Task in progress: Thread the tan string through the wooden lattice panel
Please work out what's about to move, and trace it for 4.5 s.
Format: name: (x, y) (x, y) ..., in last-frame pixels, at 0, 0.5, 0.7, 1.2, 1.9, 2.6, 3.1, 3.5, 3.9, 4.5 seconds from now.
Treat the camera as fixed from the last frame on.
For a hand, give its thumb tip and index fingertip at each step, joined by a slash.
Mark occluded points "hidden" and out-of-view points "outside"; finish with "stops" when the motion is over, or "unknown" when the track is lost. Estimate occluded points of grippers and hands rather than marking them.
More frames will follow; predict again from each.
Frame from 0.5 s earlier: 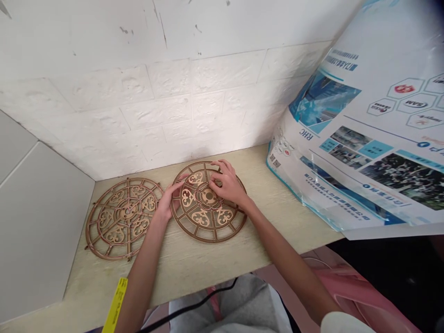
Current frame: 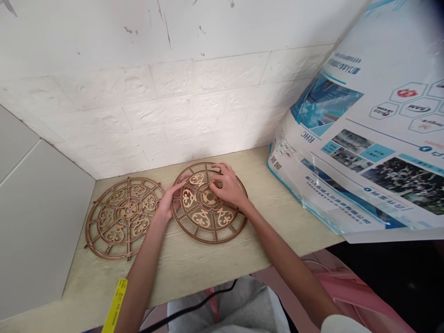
right hand: (212, 183)/(216, 188) (210, 183)/(213, 187) (211, 181)/(212, 185) (210, 182)/(212, 186) (210, 182)/(213, 172) (205, 182)/(204, 177) (201, 190)/(202, 189) (205, 191)/(206, 192) (204, 191)/(206, 192) (201, 191)/(202, 192)

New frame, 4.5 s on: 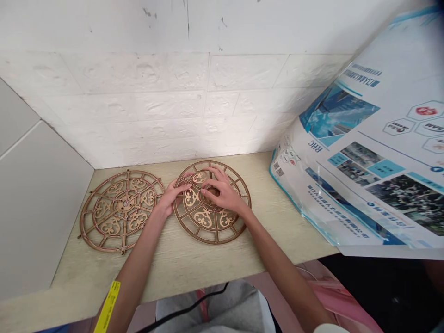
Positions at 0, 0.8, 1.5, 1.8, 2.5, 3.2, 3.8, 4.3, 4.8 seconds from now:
round wooden lattice panel with smooth rim: (212, 200) (211, 200) (211, 201) (211, 200) (211, 196) (207, 185) stops
left hand: (193, 186)/(190, 177) (193, 185)/(190, 177) (194, 186)/(190, 178) (194, 186)/(191, 178) (192, 184)/(190, 173) (188, 179)/(184, 167) stops
right hand: (202, 190)/(203, 191) (206, 190)/(208, 192) (203, 189)/(207, 191) (202, 189)/(206, 192) (221, 170)/(220, 168) (216, 172)/(219, 168) (215, 174)/(214, 174) (218, 172)/(216, 172) (220, 169)/(219, 171)

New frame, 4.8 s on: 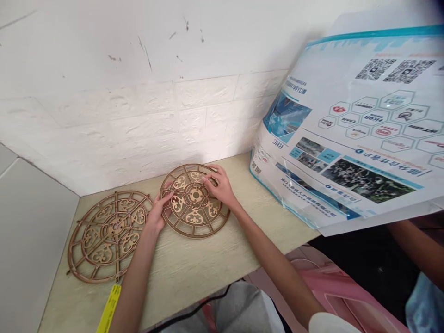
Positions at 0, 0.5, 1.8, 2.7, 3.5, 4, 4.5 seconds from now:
right hand: (203, 178)/(203, 180) (202, 181)/(200, 181) (199, 185)/(198, 184) (195, 186)/(193, 184) (195, 184)/(195, 187) (190, 194)/(188, 191) (191, 193)/(190, 191)

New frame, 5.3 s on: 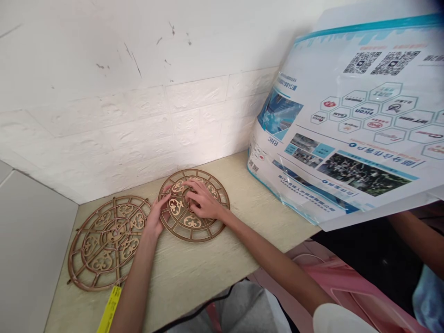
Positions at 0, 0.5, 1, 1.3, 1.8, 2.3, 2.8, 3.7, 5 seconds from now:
round wooden lattice panel with smooth rim: (194, 203) (194, 203) (194, 203) (194, 203) (195, 204) (194, 204) (194, 204) (185, 195) (185, 195)
left hand: (173, 195)/(172, 186) (173, 195)/(173, 186) (173, 195)/(172, 186) (174, 195)/(173, 186) (173, 194)/(172, 186) (173, 194)/(173, 186) (173, 194)/(173, 186) (160, 193)/(161, 184) (163, 193)/(161, 183)

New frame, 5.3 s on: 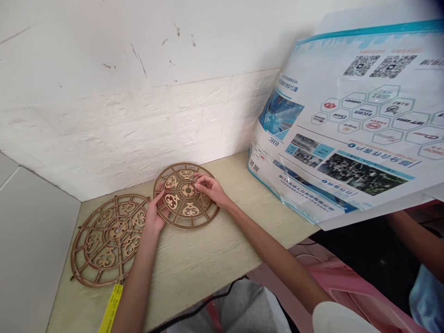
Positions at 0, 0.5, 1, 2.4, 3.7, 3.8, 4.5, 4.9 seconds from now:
thin tan string: (195, 183) (207, 170) (197, 184) (197, 184) (198, 181) (200, 180) (224, 168) (222, 167)
right hand: (195, 186)/(197, 187) (209, 171)/(208, 174) (198, 184)/(201, 188) (198, 183)/(201, 184) (198, 181)/(199, 183) (200, 178)/(201, 181) (236, 161)/(232, 165) (222, 166)/(223, 168)

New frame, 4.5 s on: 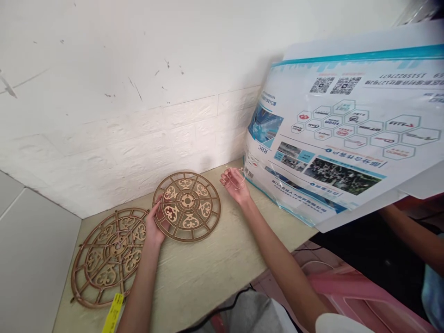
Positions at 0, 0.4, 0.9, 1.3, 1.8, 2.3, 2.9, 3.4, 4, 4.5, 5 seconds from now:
round wooden lattice panel with smooth rim: (187, 203) (185, 204) (185, 204) (191, 208) (197, 216) (199, 219) (203, 221) (203, 218) (209, 226) stops
thin tan string: (221, 178) (219, 176) (221, 179) (222, 179) (220, 184) (215, 186) (216, 184) (215, 185) (199, 204) (198, 217) (197, 213)
left hand: (161, 203)/(162, 195) (158, 203)/(161, 195) (158, 203)/(160, 195) (164, 204)/(167, 193) (168, 206)/(165, 201) (173, 209)/(169, 203) (179, 209)/(169, 200) (179, 209)/(168, 199) (187, 213)/(177, 199) (189, 215)/(180, 200) (193, 216)/(180, 200)
right hand: (231, 170)/(228, 173) (218, 175)/(220, 177) (230, 171)/(230, 175) (231, 173)/(232, 176) (228, 178)/(230, 181) (225, 182)/(229, 186) (219, 185)/(219, 186) (217, 187)/(218, 188) (198, 203)/(199, 204) (196, 216)/(197, 218) (198, 213)/(198, 215)

